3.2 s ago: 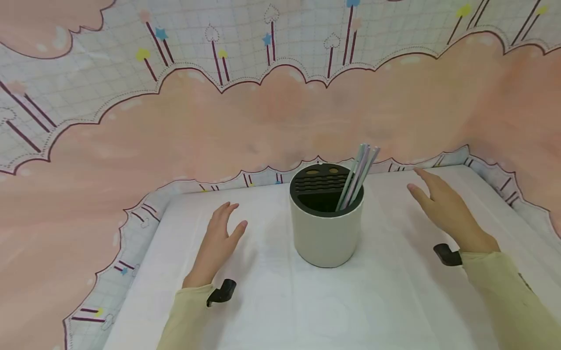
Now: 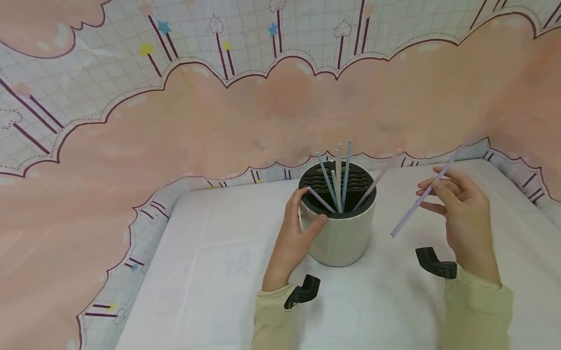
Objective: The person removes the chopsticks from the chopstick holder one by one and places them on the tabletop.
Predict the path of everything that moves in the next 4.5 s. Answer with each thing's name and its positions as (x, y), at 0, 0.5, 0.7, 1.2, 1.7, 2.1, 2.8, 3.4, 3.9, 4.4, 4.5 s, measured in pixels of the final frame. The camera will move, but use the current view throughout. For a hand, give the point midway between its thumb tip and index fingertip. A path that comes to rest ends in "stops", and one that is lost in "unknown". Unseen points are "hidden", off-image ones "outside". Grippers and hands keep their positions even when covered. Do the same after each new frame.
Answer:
purple chopstick: (430, 189) (409, 214) (407, 215) (405, 232) (409, 236) stops
pink chopstick: (375, 183) (375, 183) (375, 183) (375, 183) (375, 183) (375, 183) (375, 183) (377, 184) (376, 188) (382, 185) (386, 185)
right hand: (428, 177) (402, 200) (399, 207) (398, 225) (400, 227) (397, 205) (393, 174) (361, 192) (359, 199) (367, 193) (371, 191)

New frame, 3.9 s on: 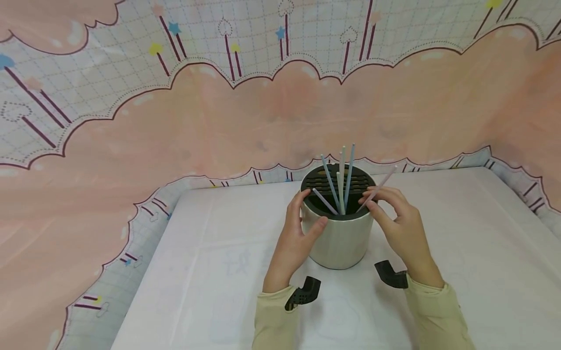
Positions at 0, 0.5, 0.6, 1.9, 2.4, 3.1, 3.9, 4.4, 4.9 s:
pink chopstick: (375, 192) (380, 189) (384, 190) (465, 187) (403, 213) (395, 237) (402, 249) (398, 253) (398, 253)
right hand: (358, 202) (366, 197) (370, 195) (462, 178) (399, 193) (387, 216) (391, 228) (390, 231) (385, 218)

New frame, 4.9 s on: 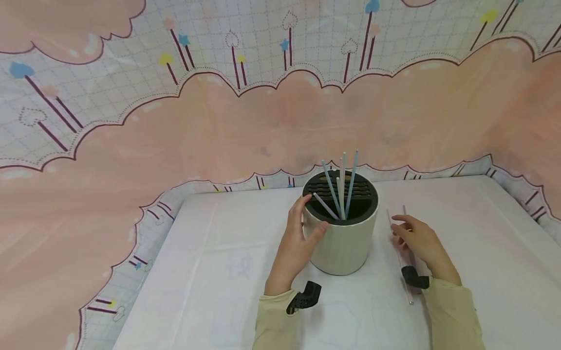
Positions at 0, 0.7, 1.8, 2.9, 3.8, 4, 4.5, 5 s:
right hand: (386, 221) (381, 204) (376, 197) (351, 208) (344, 209) stops

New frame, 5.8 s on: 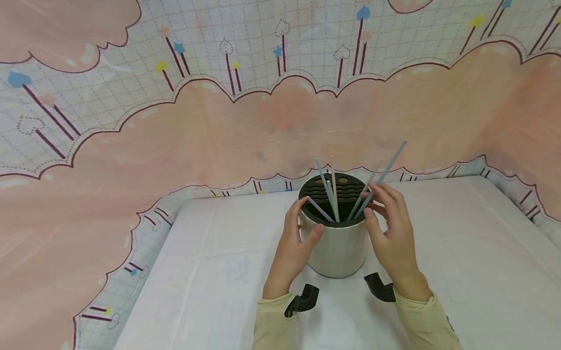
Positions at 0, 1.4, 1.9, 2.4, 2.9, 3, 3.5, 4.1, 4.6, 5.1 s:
blue chopstick: (380, 181) (461, 187) (463, 190) (451, 188) (449, 187) (455, 186) (475, 187) (423, 222) (421, 227) (420, 246)
right hand: (361, 198) (438, 189) (448, 190) (442, 186) (439, 186) (443, 186) (460, 184) (418, 198) (409, 217) (406, 232)

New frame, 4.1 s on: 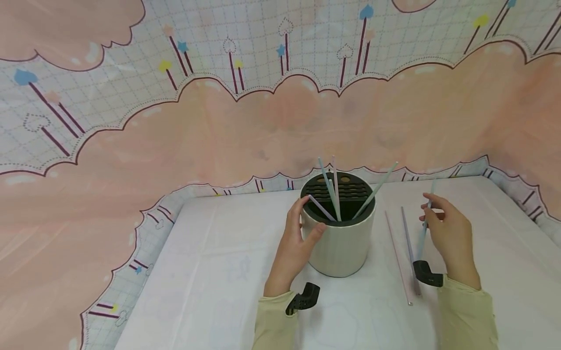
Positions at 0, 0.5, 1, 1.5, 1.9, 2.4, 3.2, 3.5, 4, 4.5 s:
blue chopstick: (425, 224) (423, 228) (422, 247) (419, 250) (419, 248) (414, 249) (408, 249) (408, 248) (408, 248) hidden
right hand: (420, 199) (411, 218) (408, 233) (406, 234) (405, 233) (401, 234) (397, 232) (397, 216) (389, 196) (370, 191)

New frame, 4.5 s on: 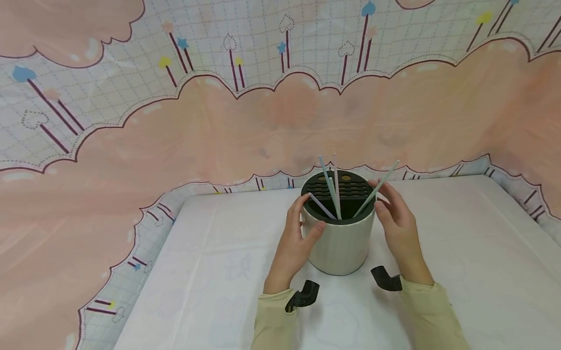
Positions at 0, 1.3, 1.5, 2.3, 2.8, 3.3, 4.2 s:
pale green chopstick: (376, 190) (386, 193) (390, 191) (390, 195) (381, 196) (380, 196) (400, 200)
right hand: (371, 191) (372, 195) (377, 194) (376, 197) (368, 199) (369, 201) (390, 196)

